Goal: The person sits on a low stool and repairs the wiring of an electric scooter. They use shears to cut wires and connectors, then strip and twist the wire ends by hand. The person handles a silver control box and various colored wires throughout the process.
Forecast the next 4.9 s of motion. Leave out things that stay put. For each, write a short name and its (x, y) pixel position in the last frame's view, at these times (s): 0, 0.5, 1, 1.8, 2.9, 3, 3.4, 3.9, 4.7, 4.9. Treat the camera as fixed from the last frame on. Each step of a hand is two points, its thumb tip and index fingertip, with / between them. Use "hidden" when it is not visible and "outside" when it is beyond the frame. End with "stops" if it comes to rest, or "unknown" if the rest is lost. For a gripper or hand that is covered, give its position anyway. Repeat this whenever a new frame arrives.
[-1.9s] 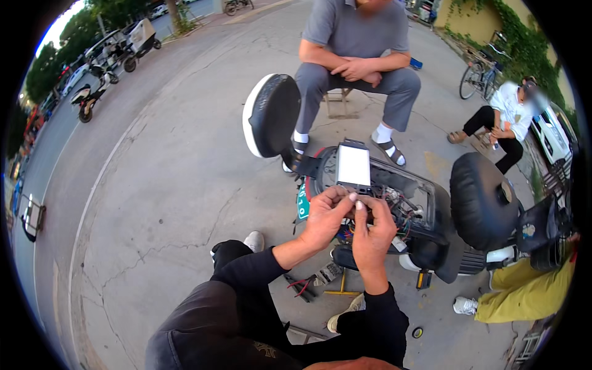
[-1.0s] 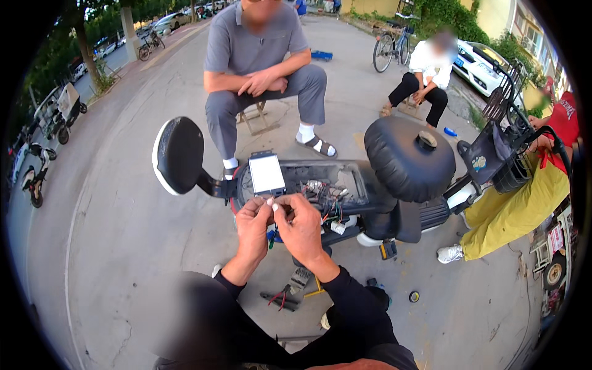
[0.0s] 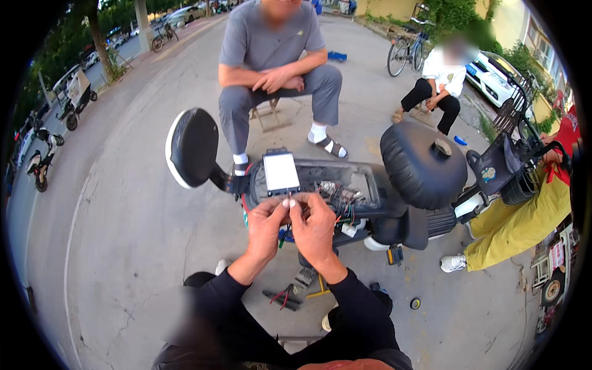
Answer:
left hand: (286, 202)/(290, 200) (286, 202)/(289, 203) (289, 204)/(289, 206) (289, 204)/(289, 205) (271, 201)/(276, 199) stops

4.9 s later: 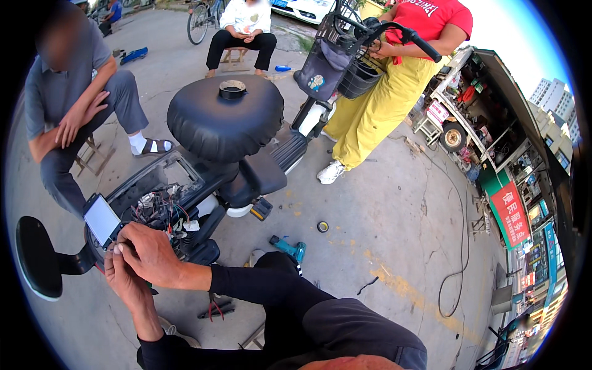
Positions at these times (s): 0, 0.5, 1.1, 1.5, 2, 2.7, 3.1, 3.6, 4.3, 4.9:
bundle of colored wires with connectors: (141, 275) (139, 277) (138, 276) (141, 275) (144, 267) (145, 265) stops
left hand: (115, 250)/(118, 244) (116, 248)/(119, 244) (115, 247)/(119, 245) (115, 248)/(119, 245) (121, 240)/(124, 237) (122, 244)/(124, 237) (125, 243)/(124, 235) (124, 244)/(124, 237) (123, 239)/(124, 232) (122, 237)/(125, 232)

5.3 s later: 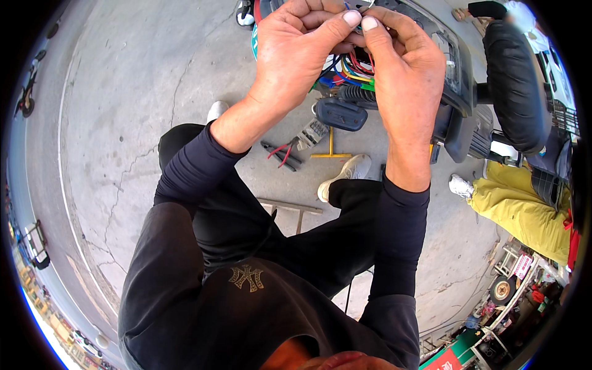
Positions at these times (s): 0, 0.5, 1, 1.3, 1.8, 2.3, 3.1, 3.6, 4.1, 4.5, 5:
bundle of colored wires with connectors: (352, 68) (356, 70) (344, 71) (340, 71) (347, 70) (349, 71) (347, 69) (337, 66) (352, 68) (349, 69) (352, 74)
left hand: (344, 15)/(347, 7) (348, 11)/(350, 9) (343, 12)/(348, 8) (338, 13)/(345, 10) (342, 19)/(348, 15) (344, 18)/(351, 12) (344, 19)/(351, 12) (343, 23)/(346, 20) (353, 23)/(351, 19) (347, 17)/(351, 10) (352, 22)/(358, 15)
right hand: (371, 17)/(363, 16) (370, 17)/(362, 16) (364, 19)/(362, 19) (359, 20)/(362, 18) (361, 24)/(362, 23) (366, 22)/(369, 26) (367, 22)/(370, 26) (366, 18)/(364, 22) (373, 32)/(368, 23) (368, 26)/(362, 24) (368, 25)/(361, 28)

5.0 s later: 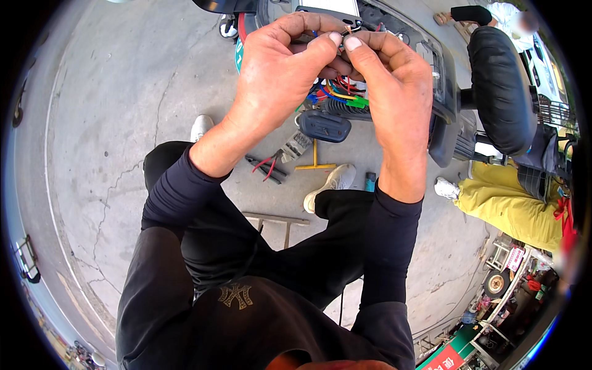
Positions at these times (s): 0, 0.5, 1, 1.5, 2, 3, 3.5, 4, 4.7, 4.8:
left hand: (338, 36)/(344, 29) (341, 28)/(352, 30) (336, 28)/(343, 30) (343, 31)/(351, 30) (345, 30)/(356, 31) (342, 38)/(351, 33) (341, 41)/(353, 37) (342, 43)/(353, 38) (353, 35)/(362, 39) (347, 34)/(355, 39)
right hand: (355, 40)/(347, 42) (358, 31)/(347, 40) (361, 43)/(353, 41) (367, 43)/(356, 36) (368, 39)/(356, 37) (360, 42)/(351, 46) (361, 41)/(354, 46) (361, 42)/(352, 49) (362, 29)/(351, 42) (353, 29)/(344, 38)

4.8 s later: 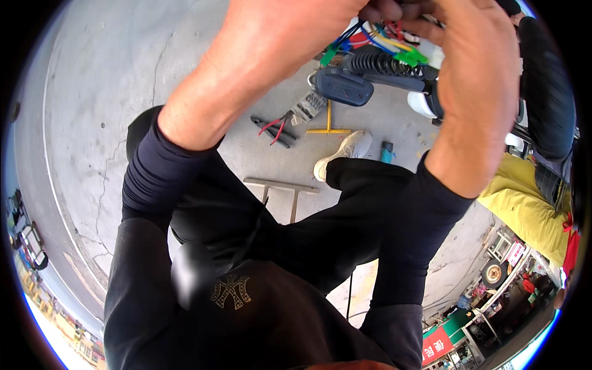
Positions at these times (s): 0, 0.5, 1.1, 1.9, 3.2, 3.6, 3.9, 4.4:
bundle of colored wires with connectors: (376, 38) (354, 39) (353, 36) (351, 42) hidden (310, 48) outside outside
left hand: outside outside outside outside outside outside outside (222, 104)/(232, 108)

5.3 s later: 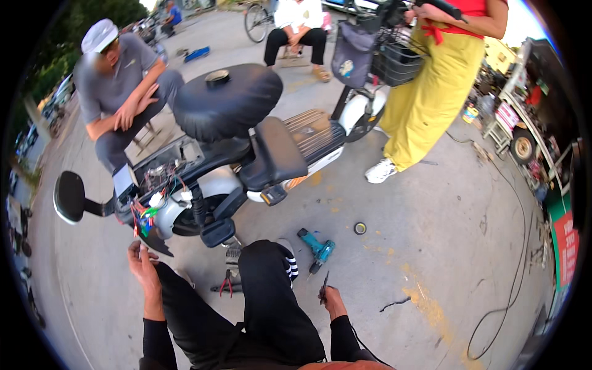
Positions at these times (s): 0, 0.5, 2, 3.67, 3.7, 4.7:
bundle of colored wires with connectors: (146, 215) (146, 215) (170, 205) (170, 201) stops
large metal shears: (324, 289) (297, 92) (172, 224) (170, 200) (170, 201) (171, 180)
left hand: (144, 245)/(143, 241) (153, 247)/(152, 241) (143, 198)/(146, 194) stops
right hand: (323, 289)/(322, 287) (262, 99)/(281, 52) (167, 231)/(178, 226) (177, 210)/(175, 198) (177, 209)/(175, 198) (169, 186)/(171, 174)

